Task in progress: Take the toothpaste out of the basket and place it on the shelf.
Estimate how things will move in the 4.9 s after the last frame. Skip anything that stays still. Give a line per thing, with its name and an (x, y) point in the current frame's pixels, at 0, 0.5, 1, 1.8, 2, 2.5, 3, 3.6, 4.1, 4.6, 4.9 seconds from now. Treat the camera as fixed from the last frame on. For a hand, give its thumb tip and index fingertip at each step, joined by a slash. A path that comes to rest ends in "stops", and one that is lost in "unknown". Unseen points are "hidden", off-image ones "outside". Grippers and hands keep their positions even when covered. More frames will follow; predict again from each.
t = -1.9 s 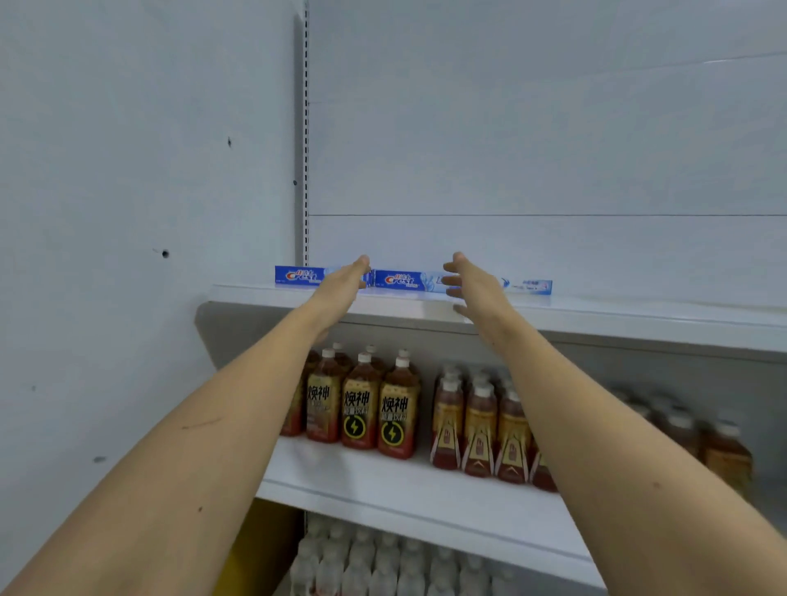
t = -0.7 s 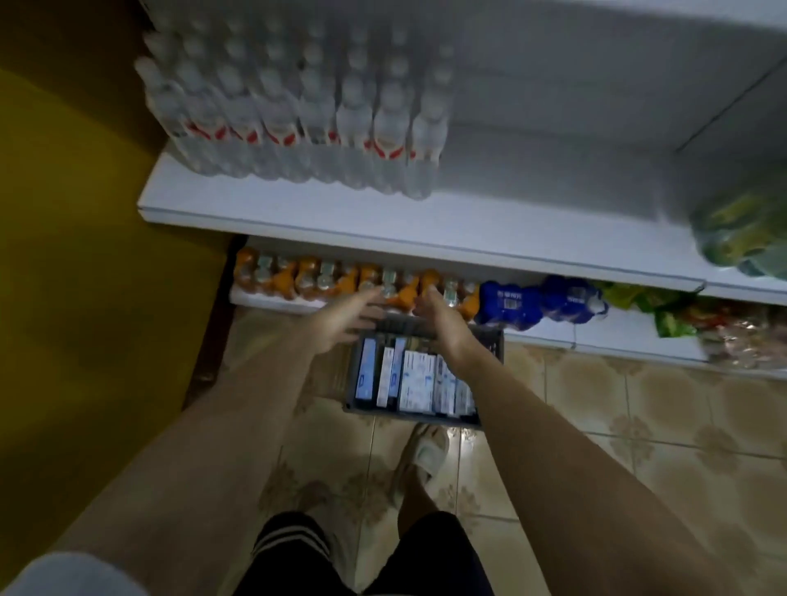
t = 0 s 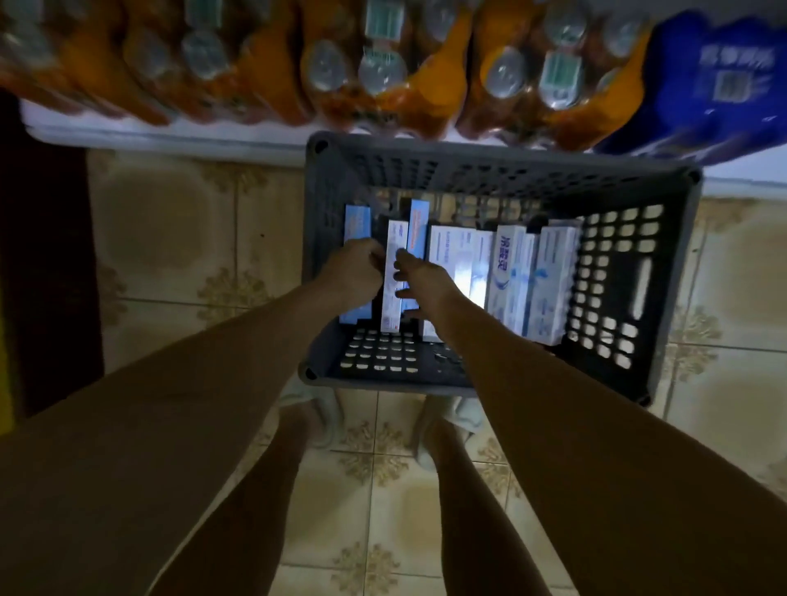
blue Crest toothpaste box: (357, 246) (361, 263) (366, 279) (386, 251) (396, 247) (395, 243) hidden hidden hidden hidden hidden
blue Crest toothpaste box: (417, 240) (417, 240) (411, 278) (437, 268) (459, 263) (501, 266) hidden hidden hidden hidden hidden
right hand: (392, 254)/(387, 275) (433, 226)/(428, 194) (414, 230)/(412, 222) (439, 228)/(442, 235) (467, 213)/(448, 228) (496, 175)/(463, 225) unknown

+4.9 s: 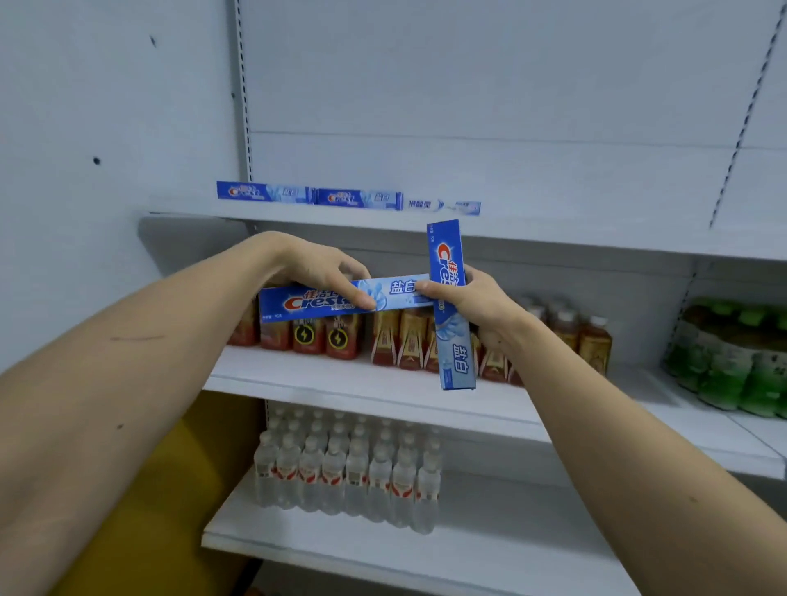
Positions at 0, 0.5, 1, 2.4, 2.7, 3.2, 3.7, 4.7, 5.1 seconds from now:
blue Crest toothpaste box: (347, 297) (264, 185) (240, 177) (258, 192) stops
blue Crest toothpaste box: (451, 305) (411, 185) (360, 182) (365, 200) stops
left hand: (376, 307)/(371, 300) (289, 188)/(287, 169) (257, 184)/(263, 169) (317, 174)/(323, 185) (329, 264)/(342, 268) (351, 499)/(361, 505) outside outside outside
right hand: (415, 283)/(430, 282) (383, 161)/(390, 167) (337, 181)/(340, 166) (386, 188)/(377, 190) (408, 266)/(387, 270) (442, 513)/(427, 518) outside outside outside

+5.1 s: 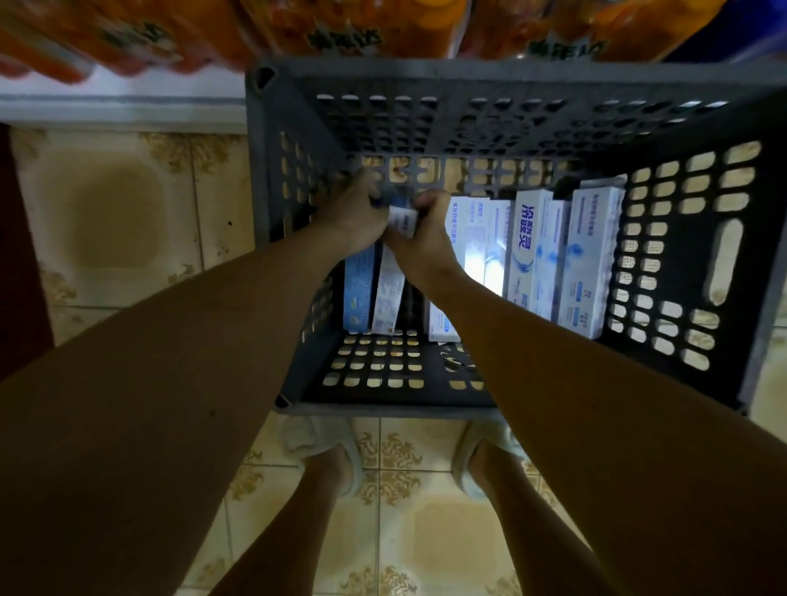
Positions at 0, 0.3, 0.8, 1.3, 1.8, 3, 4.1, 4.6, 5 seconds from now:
blue Crest toothpaste box: (359, 273) (374, 260) (374, 247) (325, 296) hidden hidden hidden hidden hidden
white and blue toothpaste box: (392, 270) (406, 267) (444, 250) outside hidden hidden hidden hidden hidden
left hand: (383, 209)/(379, 195) (394, 227)/(369, 220) (364, 149)/(328, 176) (229, 55)/(365, 171) unknown
right hand: (379, 230)/(414, 207) (402, 239)/(428, 233) (471, 182)/(439, 199) outside/(756, 29) unknown

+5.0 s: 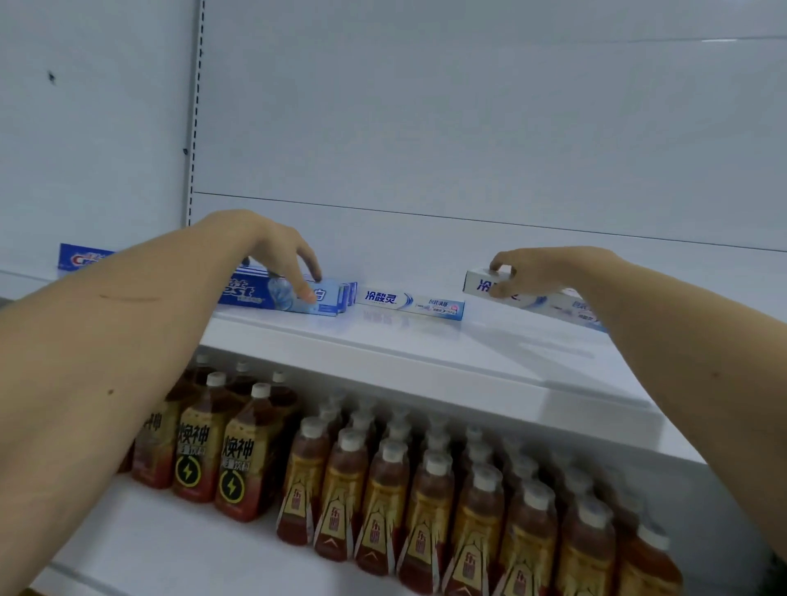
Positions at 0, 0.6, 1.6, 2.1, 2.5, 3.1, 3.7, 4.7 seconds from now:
blue Crest toothpaste box: (278, 291) (248, 290) stops
white and blue toothpaste box: (539, 301) (532, 316) (547, 328) stops
left hand: (331, 301)/(328, 281) (427, 260)/(412, 262) (456, 246)/(435, 253) (459, 346)/(478, 339) outside outside outside outside
right hand: (493, 291)/(495, 276) (506, 320)/(492, 306) (491, 265)/(493, 272) (651, 380)/(566, 351) outside outside outside outside

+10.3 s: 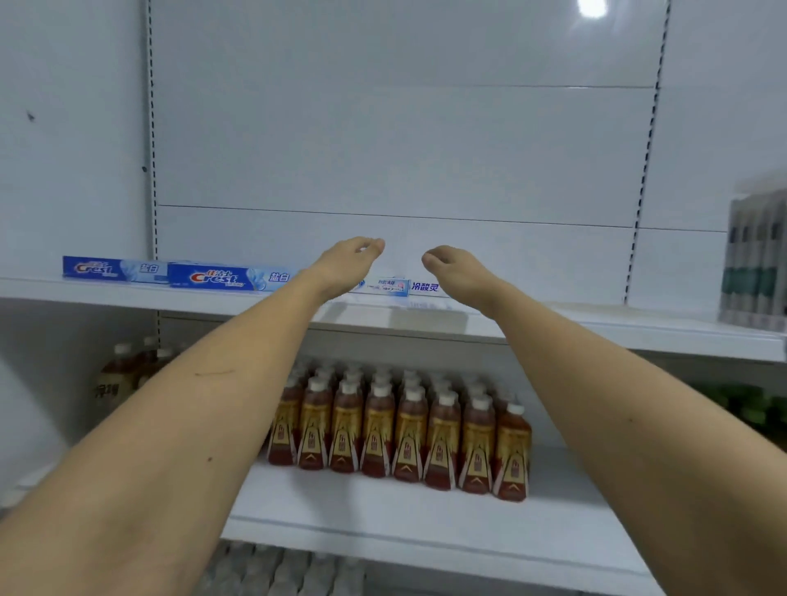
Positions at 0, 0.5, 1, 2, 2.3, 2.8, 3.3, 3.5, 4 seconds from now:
left hand: (383, 239)/(379, 243) (380, 370)/(399, 367) (368, 569)/(379, 560) outside outside outside outside outside outside
right hand: (427, 256)/(423, 257) (469, 379)/(436, 376) (453, 583)/(430, 575) outside outside outside outside outside outside

